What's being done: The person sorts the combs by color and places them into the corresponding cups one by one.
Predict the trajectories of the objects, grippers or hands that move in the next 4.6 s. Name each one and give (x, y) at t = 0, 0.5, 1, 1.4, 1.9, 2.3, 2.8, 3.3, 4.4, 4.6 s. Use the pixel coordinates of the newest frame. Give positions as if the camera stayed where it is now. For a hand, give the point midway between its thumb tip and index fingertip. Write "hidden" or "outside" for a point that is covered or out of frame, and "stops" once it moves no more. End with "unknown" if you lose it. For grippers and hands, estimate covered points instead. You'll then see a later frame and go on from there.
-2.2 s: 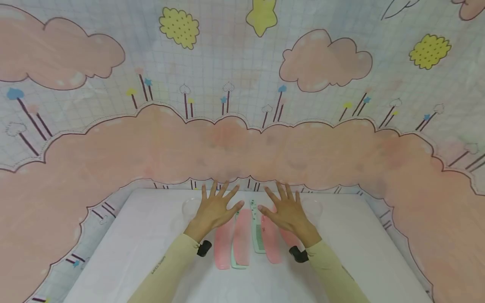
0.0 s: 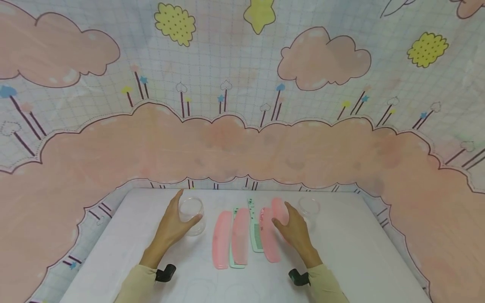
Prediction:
pink comb: (281, 221) (281, 221) (281, 221) (281, 220) (281, 217) (284, 217) (288, 218) (285, 214) (273, 199) (272, 198)
right hand: (275, 211) (275, 214) (273, 216) (275, 219) (276, 213) (281, 214) (283, 215) (284, 211) (272, 201) (270, 200)

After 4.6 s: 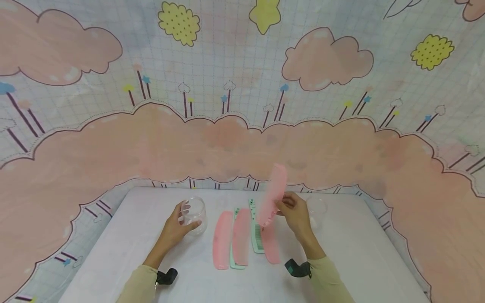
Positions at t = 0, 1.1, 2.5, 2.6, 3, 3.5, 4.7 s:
pink comb: (273, 195) (241, 194) (206, 179) (205, 179) (201, 185) (199, 191) (196, 207)
right hand: (271, 199) (239, 198) (205, 181) (203, 182) (200, 187) (199, 194) (195, 197)

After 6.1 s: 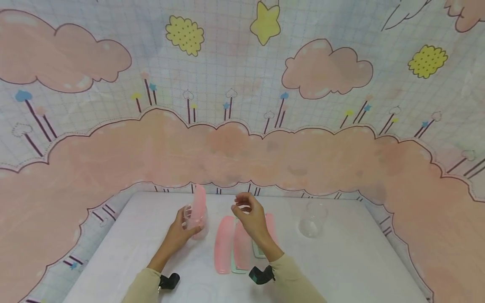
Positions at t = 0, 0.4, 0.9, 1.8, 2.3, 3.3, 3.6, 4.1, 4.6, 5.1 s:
pink comb: (271, 238) (271, 238) (271, 238) (271, 238) (271, 239) (279, 235) (280, 235) (283, 232) (280, 228) (275, 222)
right hand: (229, 202) (245, 207) (259, 217) (264, 227) (263, 231) (270, 223) (272, 223) (277, 221) (278, 217) (273, 214)

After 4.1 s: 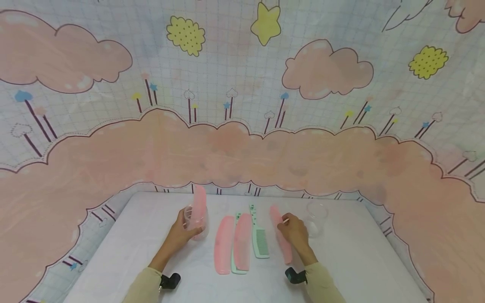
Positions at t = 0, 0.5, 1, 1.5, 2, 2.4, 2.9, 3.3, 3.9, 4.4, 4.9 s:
pink comb: (282, 234) (279, 229) (274, 223) (268, 218) (260, 211) (251, 207) (235, 196) (224, 190) (215, 189) (205, 189) (201, 195)
right hand: (277, 223) (277, 218) (273, 215) (268, 212) (261, 209) (251, 206) (235, 196) (224, 191) (215, 188) (205, 189) (200, 194)

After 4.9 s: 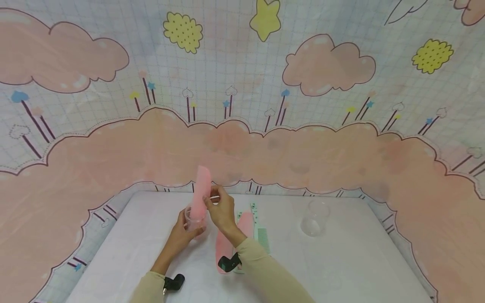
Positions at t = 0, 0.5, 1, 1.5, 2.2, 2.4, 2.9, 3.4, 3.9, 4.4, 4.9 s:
pink comb: (202, 194) (200, 201) (199, 208) stops
right hand: (200, 194) (199, 200) (199, 205) (204, 202) (221, 208) (225, 212) (233, 219) (235, 227) (232, 234) (235, 234) (240, 226)

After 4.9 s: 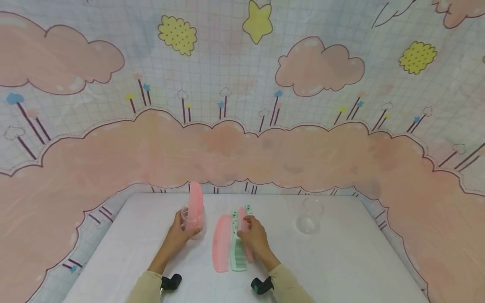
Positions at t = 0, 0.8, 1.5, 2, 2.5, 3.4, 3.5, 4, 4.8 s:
pink comb: (246, 236) (251, 233) (255, 226) (256, 219) (253, 213) (240, 200) (239, 199) (228, 196) (210, 190)
right hand: (236, 226) (248, 223) (254, 215) (255, 210) (252, 205) (240, 196) (239, 196) (229, 193) (210, 188)

